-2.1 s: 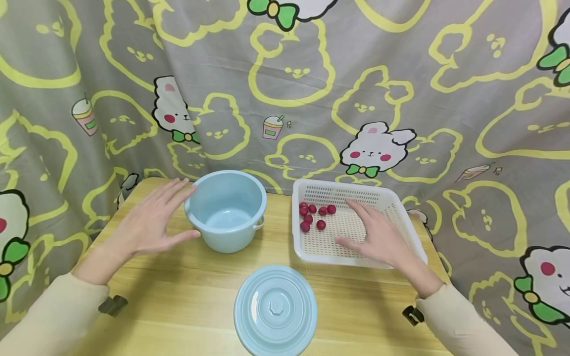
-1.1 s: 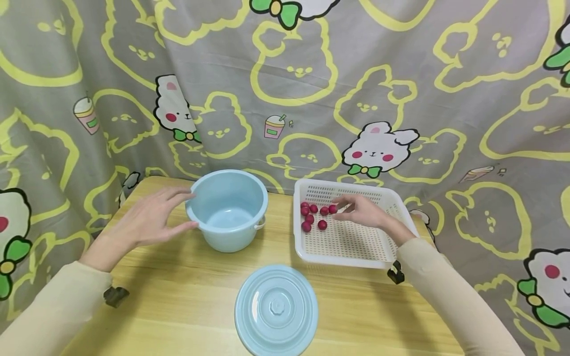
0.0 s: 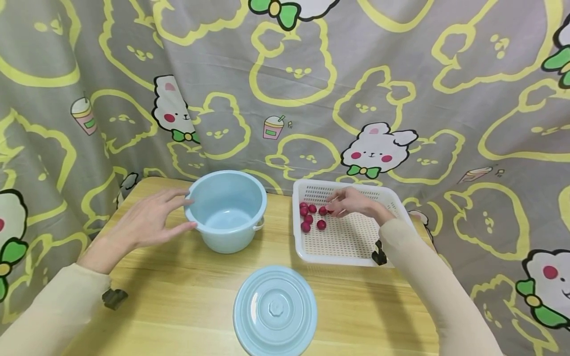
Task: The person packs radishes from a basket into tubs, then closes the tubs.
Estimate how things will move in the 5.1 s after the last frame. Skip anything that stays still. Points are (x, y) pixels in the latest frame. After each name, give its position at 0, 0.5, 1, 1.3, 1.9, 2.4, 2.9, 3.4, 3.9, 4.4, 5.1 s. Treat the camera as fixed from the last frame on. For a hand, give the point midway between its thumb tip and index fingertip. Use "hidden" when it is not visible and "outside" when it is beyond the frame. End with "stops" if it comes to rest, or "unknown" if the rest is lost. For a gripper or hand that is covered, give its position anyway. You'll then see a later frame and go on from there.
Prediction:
small red radish: (321, 224) (321, 224) (321, 224) (321, 224) (322, 222) (323, 209) (322, 200) (314, 187) (296, 186) (264, 186) (238, 192)
right hand: (328, 206) (326, 208) (322, 218) (321, 222) (321, 224) (323, 210) (323, 200) (315, 187) (296, 184) (264, 182) (238, 189)

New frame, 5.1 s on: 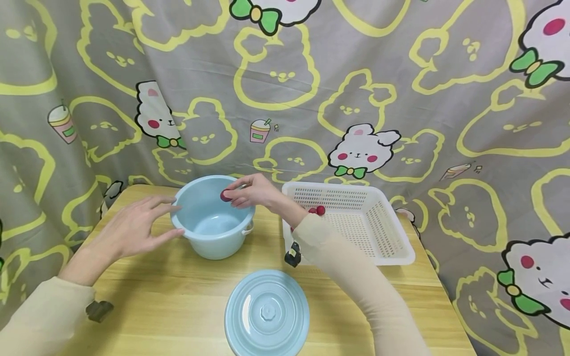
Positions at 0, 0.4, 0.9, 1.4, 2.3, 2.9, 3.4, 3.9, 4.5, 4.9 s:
small red radish: (225, 196) (219, 206) hidden hidden hidden hidden hidden hidden hidden hidden
right hand: (225, 193) (216, 204) (225, 196) (258, 183) (308, 178) (320, 189) (323, 195) (323, 199) (323, 204) (322, 209)

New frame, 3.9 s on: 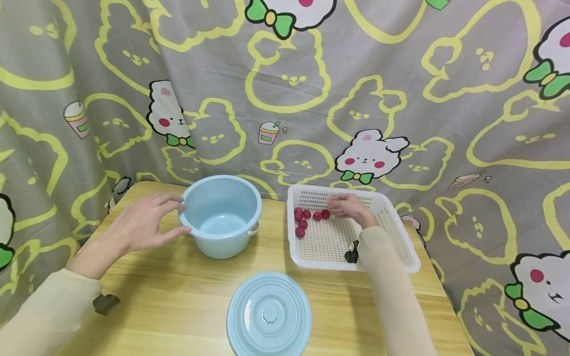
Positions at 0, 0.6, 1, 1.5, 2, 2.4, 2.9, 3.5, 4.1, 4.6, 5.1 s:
small red radish: (325, 214) (325, 214) (325, 214) (324, 216) (327, 213) (329, 206) (327, 199) (321, 195) (302, 191) (272, 192) (244, 194)
right hand: (329, 202) (329, 208) (327, 212) (324, 216) (327, 214) (330, 206) (328, 200) (323, 195) (302, 189) (272, 191) (244, 194)

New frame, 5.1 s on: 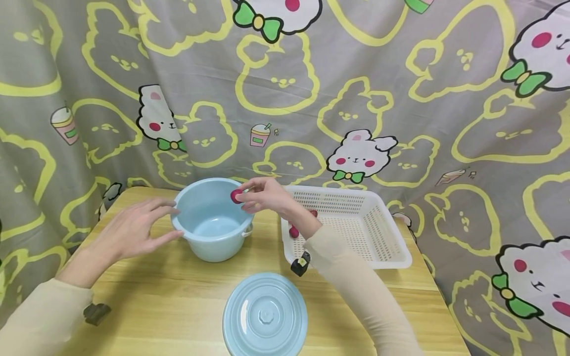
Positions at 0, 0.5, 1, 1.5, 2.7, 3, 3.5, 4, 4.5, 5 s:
small red radish: (237, 196) (225, 201) (219, 205) hidden (196, 232) stops
right hand: (236, 196) (223, 201) (221, 203) (228, 194) (285, 188) (297, 186) (311, 184) (316, 193) (317, 200) (317, 207)

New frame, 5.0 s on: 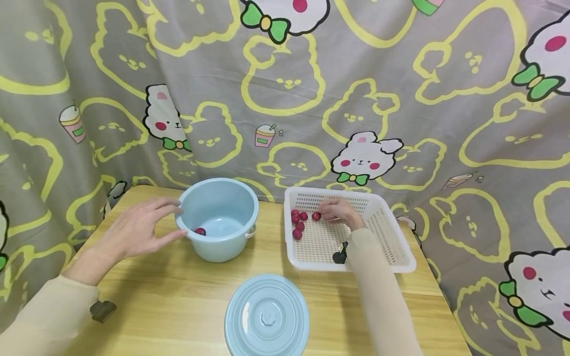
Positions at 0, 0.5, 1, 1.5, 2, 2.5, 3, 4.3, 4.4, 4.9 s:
small red radish: (316, 216) (316, 216) (313, 218) (314, 220) (319, 215) (319, 205) (314, 201) (285, 196) (281, 195) (259, 196)
right hand: (321, 209) (317, 212) (312, 216) (310, 221) (316, 215) (318, 205) (312, 201) (282, 194) (279, 194) (255, 195)

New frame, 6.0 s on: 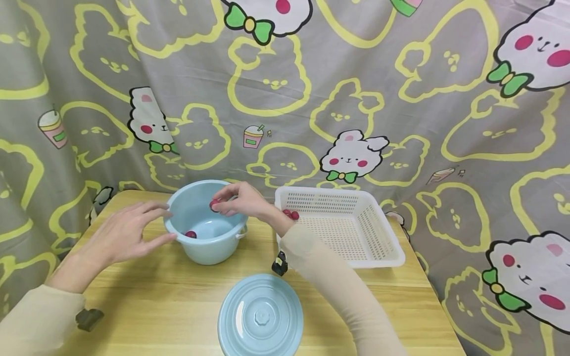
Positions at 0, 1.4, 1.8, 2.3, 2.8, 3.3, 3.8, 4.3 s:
right hand: (211, 205) (234, 190) (257, 185) (276, 187) (289, 187) (297, 192) (299, 200) (298, 207)

